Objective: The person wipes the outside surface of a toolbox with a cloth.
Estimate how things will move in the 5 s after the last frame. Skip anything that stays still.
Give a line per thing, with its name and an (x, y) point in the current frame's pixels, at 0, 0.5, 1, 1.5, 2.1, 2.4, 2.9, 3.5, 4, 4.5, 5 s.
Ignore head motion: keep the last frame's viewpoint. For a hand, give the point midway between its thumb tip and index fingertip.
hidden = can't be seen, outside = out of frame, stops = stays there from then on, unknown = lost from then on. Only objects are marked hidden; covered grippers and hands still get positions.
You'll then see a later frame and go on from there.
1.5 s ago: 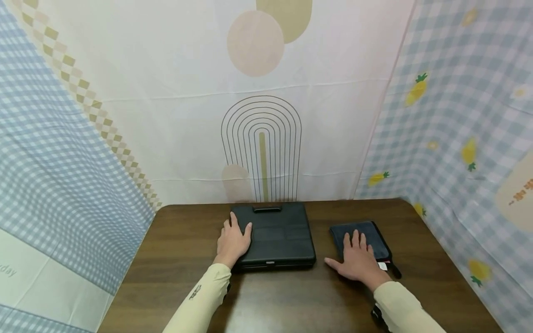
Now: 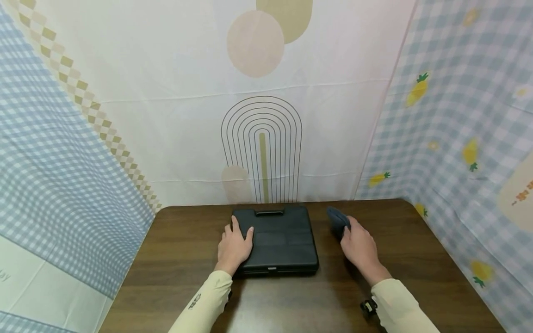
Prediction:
dark blue-gray cloth: (342, 228) (314, 215) (283, 210) (281, 213) (281, 213) (284, 212) (285, 212) (290, 212) (296, 209) (297, 208) (301, 221)
right hand: (347, 220) (318, 206) (275, 211) (272, 212) (271, 212) (276, 206) (277, 205) (288, 202) (303, 202) (304, 202) (307, 213)

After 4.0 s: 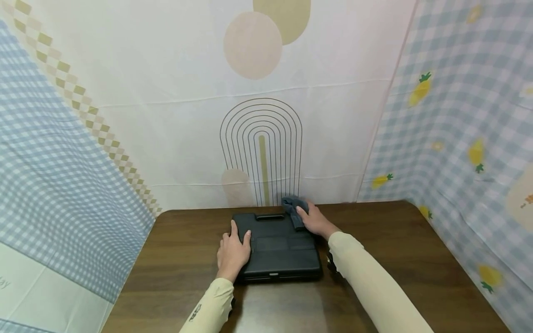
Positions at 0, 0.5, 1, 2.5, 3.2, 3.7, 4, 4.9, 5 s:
dark blue-gray cloth: (297, 212) (298, 211) (302, 224) (313, 261) (306, 256) (289, 258) (288, 257) (284, 235) (283, 233)
right hand: (305, 204) (305, 205) (309, 216) (316, 259) (300, 267) (283, 269) (281, 269) unknown

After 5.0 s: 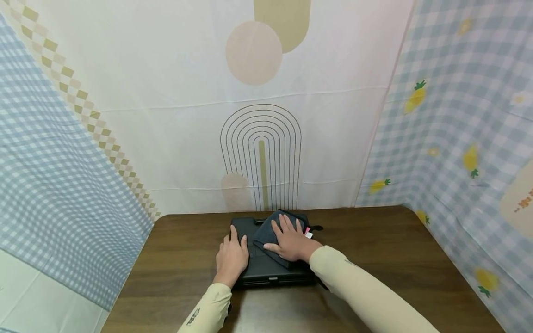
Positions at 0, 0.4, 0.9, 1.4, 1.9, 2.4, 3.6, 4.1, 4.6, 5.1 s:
dark blue-gray cloth: (282, 237) (282, 234) (282, 231) (283, 226) (285, 225) (288, 223) (296, 221) (305, 244) (311, 268) (311, 266)

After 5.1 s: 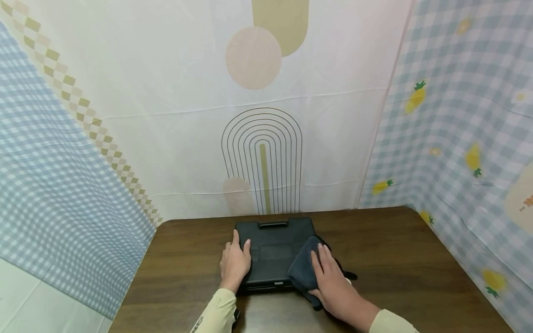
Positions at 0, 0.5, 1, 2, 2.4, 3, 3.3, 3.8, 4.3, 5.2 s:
dark blue-gray cloth: (315, 269) (294, 268) (292, 268) (285, 231) (282, 228) (284, 226) (288, 222) (295, 219) (298, 223) (310, 266)
right hand: (310, 271) (287, 276) (283, 271) (277, 221) (277, 218) (282, 213) (290, 210) (300, 210) (304, 212) (317, 253)

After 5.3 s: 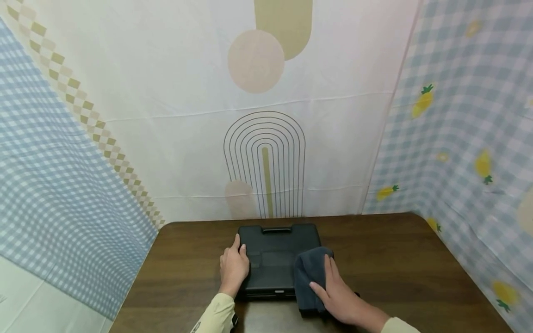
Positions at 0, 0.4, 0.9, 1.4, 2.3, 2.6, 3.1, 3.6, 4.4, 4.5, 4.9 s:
dark blue-gray cloth: (314, 278) (314, 280) (309, 276) (296, 275) (292, 271) (291, 268) (289, 262) (274, 256) (265, 261) (257, 261) (217, 263)
left hand: (243, 239) (243, 239) (243, 238) (246, 238) (245, 238) (244, 235) (244, 233) (274, 242) (263, 238) (254, 238) (213, 240)
right hand: (319, 266) (315, 273) (302, 276) (287, 274) (287, 271) (287, 265) (292, 252) (277, 252) (275, 259) (282, 258) (305, 245)

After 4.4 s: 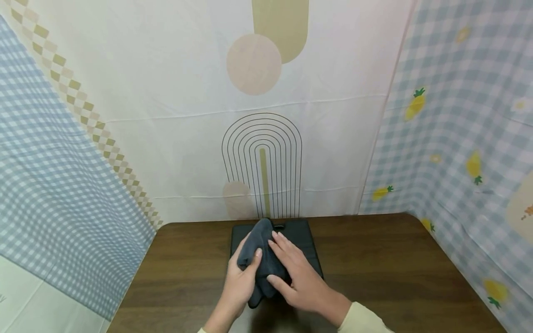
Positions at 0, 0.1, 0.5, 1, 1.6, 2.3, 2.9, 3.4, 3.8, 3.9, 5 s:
dark blue-gray cloth: (262, 259) (255, 259) (214, 261) (207, 268) (205, 271) (205, 260) (229, 254) (230, 254) (231, 245) (232, 241) (235, 231)
left hand: (260, 237) (251, 237) (211, 239) (203, 248) (201, 251) (205, 238) (235, 240) (239, 241) (241, 233) (242, 230) (252, 221)
right hand: (272, 258) (278, 257) (302, 244) (299, 232) (294, 223) stops

